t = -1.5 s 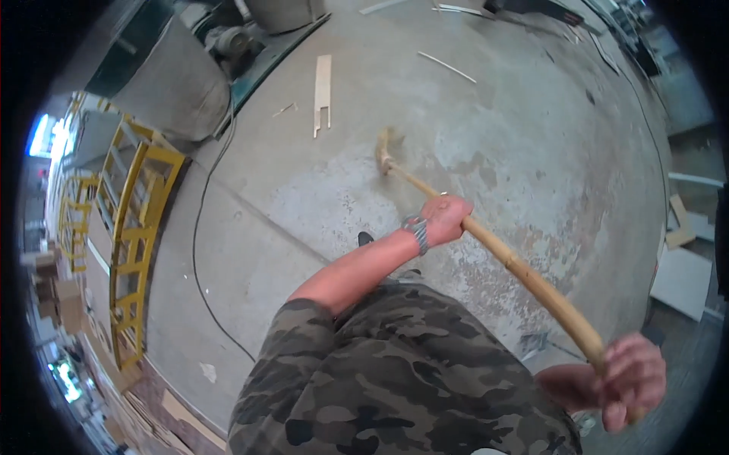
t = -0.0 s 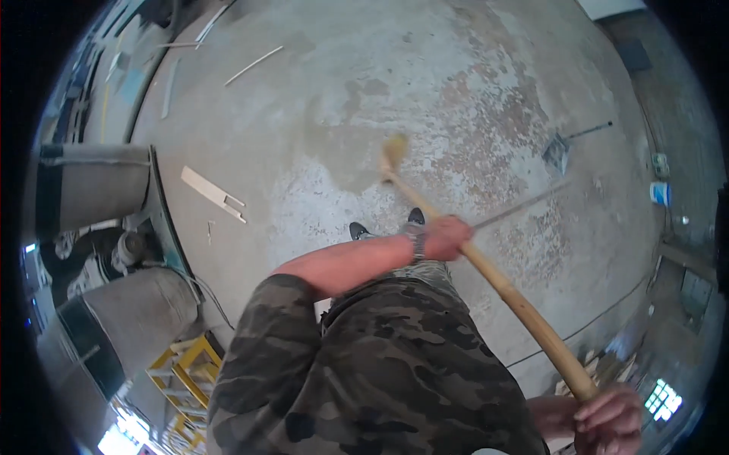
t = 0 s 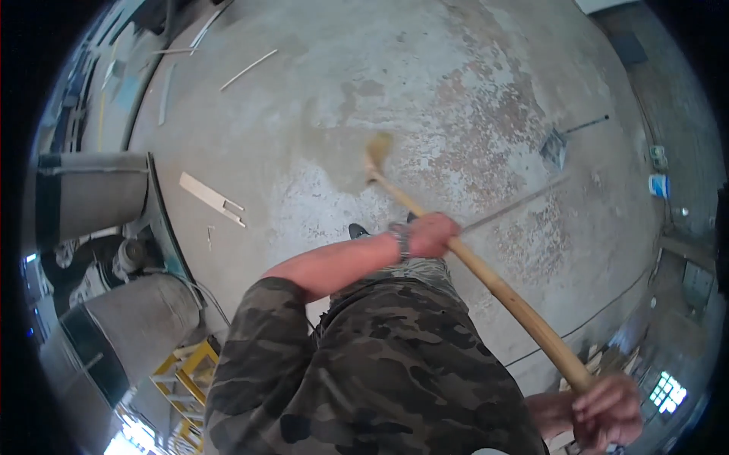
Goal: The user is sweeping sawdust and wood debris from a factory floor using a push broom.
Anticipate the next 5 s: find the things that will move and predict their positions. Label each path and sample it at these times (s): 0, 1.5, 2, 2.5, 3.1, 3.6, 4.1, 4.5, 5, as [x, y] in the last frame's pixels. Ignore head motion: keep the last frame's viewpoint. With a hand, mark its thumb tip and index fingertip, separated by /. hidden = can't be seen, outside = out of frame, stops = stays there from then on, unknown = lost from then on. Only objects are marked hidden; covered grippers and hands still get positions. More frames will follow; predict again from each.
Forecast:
straw broom with wooden handle: [461, 249] [253, 288] [255, 235] [170, 322] [232, 361] [221, 340] [212, 319] [182, 325] [162, 263]
notched light wooden board: [211, 198] [211, 198] [211, 198] [211, 198] [211, 198] [208, 199] [176, 185] [249, 159] [361, 170]
left hand: [449, 245]/[449, 242] [278, 270]/[275, 269] [269, 214]/[268, 212] [184, 292]/[183, 293] [227, 413]/[229, 406] unknown
right hand: [594, 434]/[602, 432] [322, 249]/[320, 241] unknown

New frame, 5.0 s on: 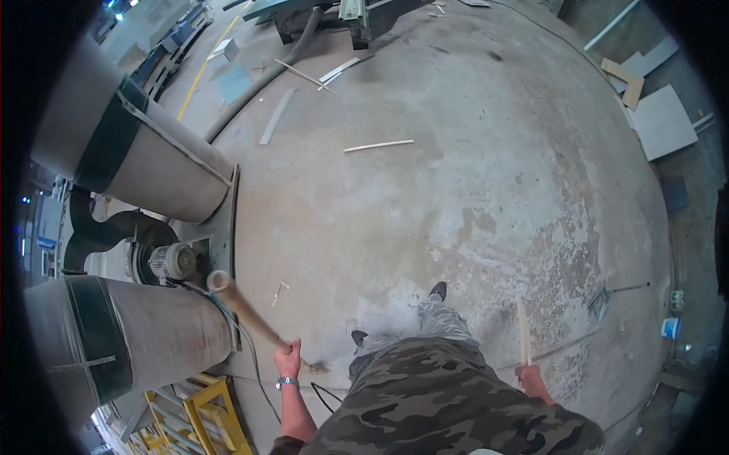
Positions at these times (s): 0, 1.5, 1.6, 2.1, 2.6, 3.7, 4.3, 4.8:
straw broom with wooden handle: [268, 333] [373, 266] [376, 279] [375, 301] [378, 238] [306, 158] [280, 132] [289, 133]
notched light wooden board: [524, 336] [360, 120] [358, 131] [357, 145] [373, 99] [307, 43] [293, 56] [304, 71]
long thin wooden stick: [304, 75] [304, 75] [304, 75] [304, 75] [304, 75] [304, 75] [304, 75] [319, 85]
left hand: [298, 339]/[296, 348] [467, 258]/[455, 270] [478, 269]/[470, 270] [501, 271]/[486, 278] [465, 223]/[459, 227] [330, 143]/[325, 144] [290, 128]/[286, 131] [299, 129]/[295, 132]
right hand: [518, 371]/[519, 372] [405, 129]/[403, 126] [402, 136]/[400, 133] [407, 148]/[404, 145] [411, 115]/[413, 118] [341, 52]/[344, 52] [320, 71]/[322, 69] [321, 84]/[324, 80]

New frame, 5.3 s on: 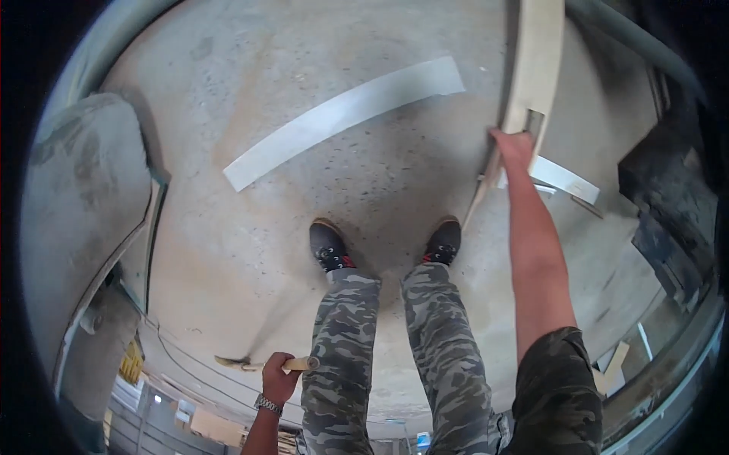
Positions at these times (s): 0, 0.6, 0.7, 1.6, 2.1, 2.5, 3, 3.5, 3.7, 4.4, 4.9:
straw broom with wooden handle: [264, 365] [268, 377] [269, 380] [246, 416] [223, 434] [248, 453] outside [498, 454] [548, 435] [564, 412] [600, 388]
notched light wooden board: [535, 66] [452, 39] [369, 35] [293, 145] [464, 394] [475, 454] outside outside [445, 450] [535, 429] [576, 419]
short thin wooden strip: hidden [406, 77] [375, 93] [300, 190] hidden hidden hidden hidden hidden hidden hidden
long thin wooden stick: [492, 165] [518, 224] hidden hidden hidden hidden hidden hidden hidden hidden hidden
wide white laminate strip: [342, 111] [342, 111] [342, 111] [272, 191] [419, 388] [463, 442] [409, 450] [468, 441] [486, 437] [531, 421] [571, 414]
left hand: [297, 367]/[292, 361] [312, 380]/[303, 374] [312, 382]/[304, 376] [291, 411]/[284, 413] [237, 441]/[229, 435] [225, 434]/[221, 424] outside [483, 451]/outside [532, 435]/[531, 439] [566, 410]/[564, 409] [600, 387]/[599, 385]
right hand: [491, 131]/[513, 138] [492, 148]/[501, 131] [464, 125]/[464, 104] [418, 225]/[410, 201] [447, 452]/[467, 431] outside outside outside outside [518, 441]/[521, 438] [566, 431]/[566, 427]

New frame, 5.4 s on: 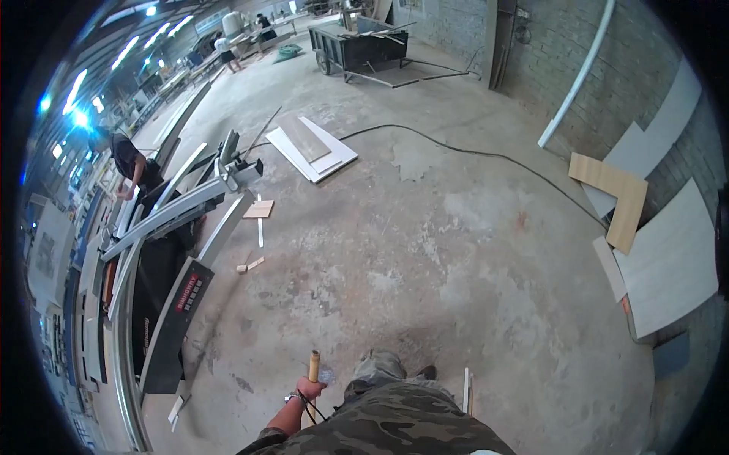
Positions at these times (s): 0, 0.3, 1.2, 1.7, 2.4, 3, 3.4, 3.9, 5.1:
straw broom with wooden handle: [312, 384] [340, 337] [369, 181] [367, 147] [353, 112] [345, 100] [355, 85] [361, 74] [376, 55]
notched light wooden board: [472, 392] [502, 309] [461, 139] [423, 93] [388, 49] [373, 22] [373, 12] hidden hidden
wide white laminate strip: [466, 390] [494, 309] [456, 141] [420, 95] [384, 49] [370, 22] [368, 10] hidden hidden
left hand: [325, 382]/[318, 386] [353, 331]/[345, 337] [380, 182]/[373, 190] [374, 146]/[370, 153] [360, 111]/[357, 115] [350, 97]/[348, 102] [356, 84]/[355, 88] [360, 76]/[359, 77] [376, 54]/[378, 55]
right hand: [467, 424]/[472, 413] [500, 358]/[501, 348] [476, 146]/[480, 155] [439, 95]/[443, 101] [396, 51]/[397, 55] [377, 25]/[379, 29] [374, 14]/[375, 19] [342, 7]/[341, 7] [336, 64]/[337, 68]

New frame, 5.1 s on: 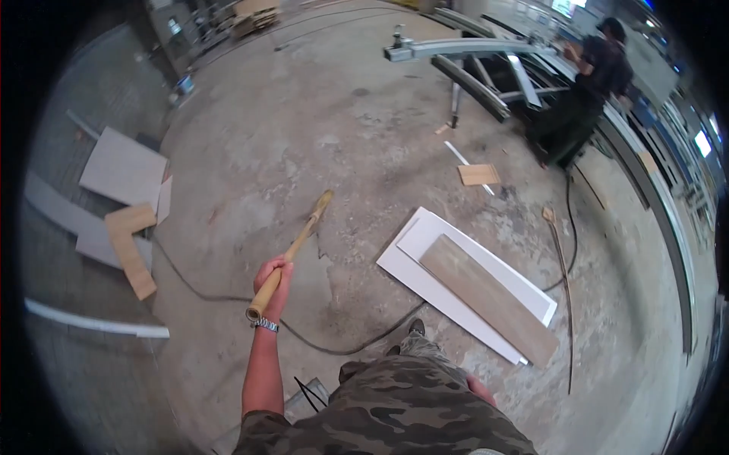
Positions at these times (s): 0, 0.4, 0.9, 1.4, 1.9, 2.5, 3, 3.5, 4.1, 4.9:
straw broom with wooden handle: [289, 254] [257, 234] [216, 181] [177, 127] [198, 98] [238, 56] [256, 38] [271, 31] [298, 9] outside
left hand: [290, 265]/[286, 261] [248, 239]/[249, 242] [220, 176]/[220, 177] [172, 116]/[174, 122] [207, 94]/[205, 99] [244, 56]/[241, 60] [261, 38]/[258, 41] [275, 32]/[272, 34] [302, 11]/[299, 12] outside/[338, 0]
right hand: [457, 376]/[453, 373] [463, 271]/[463, 269] [368, 243]/[379, 244] [356, 205]/[362, 213] [342, 122]/[345, 126] [303, 94]/[304, 99] [322, 63]/[324, 66] [321, 56]/[321, 58] [332, 44]/[331, 46] outside

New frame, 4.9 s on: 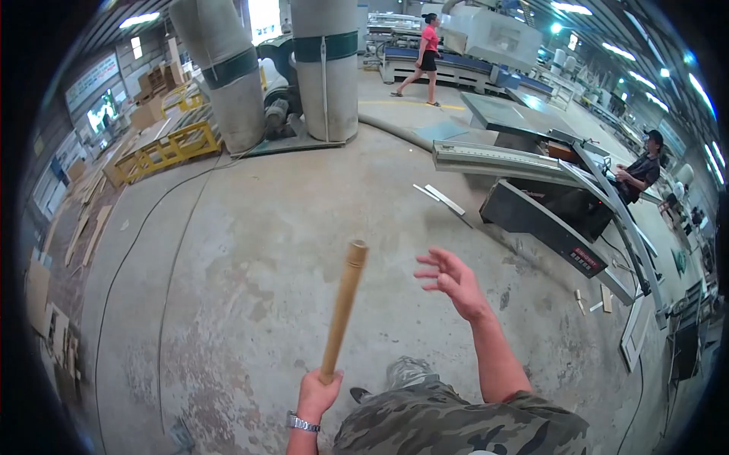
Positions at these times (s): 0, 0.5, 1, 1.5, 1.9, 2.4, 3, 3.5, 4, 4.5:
straw broom with wooden handle: [334, 347] [248, 264] [178, 243] [161, 199] [183, 184] [174, 151] [189, 157] [187, 141] [205, 151] [179, 141]
left hand: [341, 372]/[331, 381] [253, 301]/[249, 306] [194, 278]/[190, 284] [175, 233]/[172, 233] [194, 215]/[191, 214] [191, 181]/[190, 181] [206, 182]/[206, 181] [197, 163]/[198, 162] [214, 168]/[215, 168] [182, 162]/[184, 160]
right hand: [439, 275]/[432, 251] [256, 195]/[251, 192] [173, 183]/[175, 185] [168, 147]/[167, 152] [177, 144]/[180, 149] [150, 123]/[154, 119] [171, 131]/[170, 131] [173, 117]/[174, 120] [187, 136]/[184, 140] [128, 112]/[130, 117]

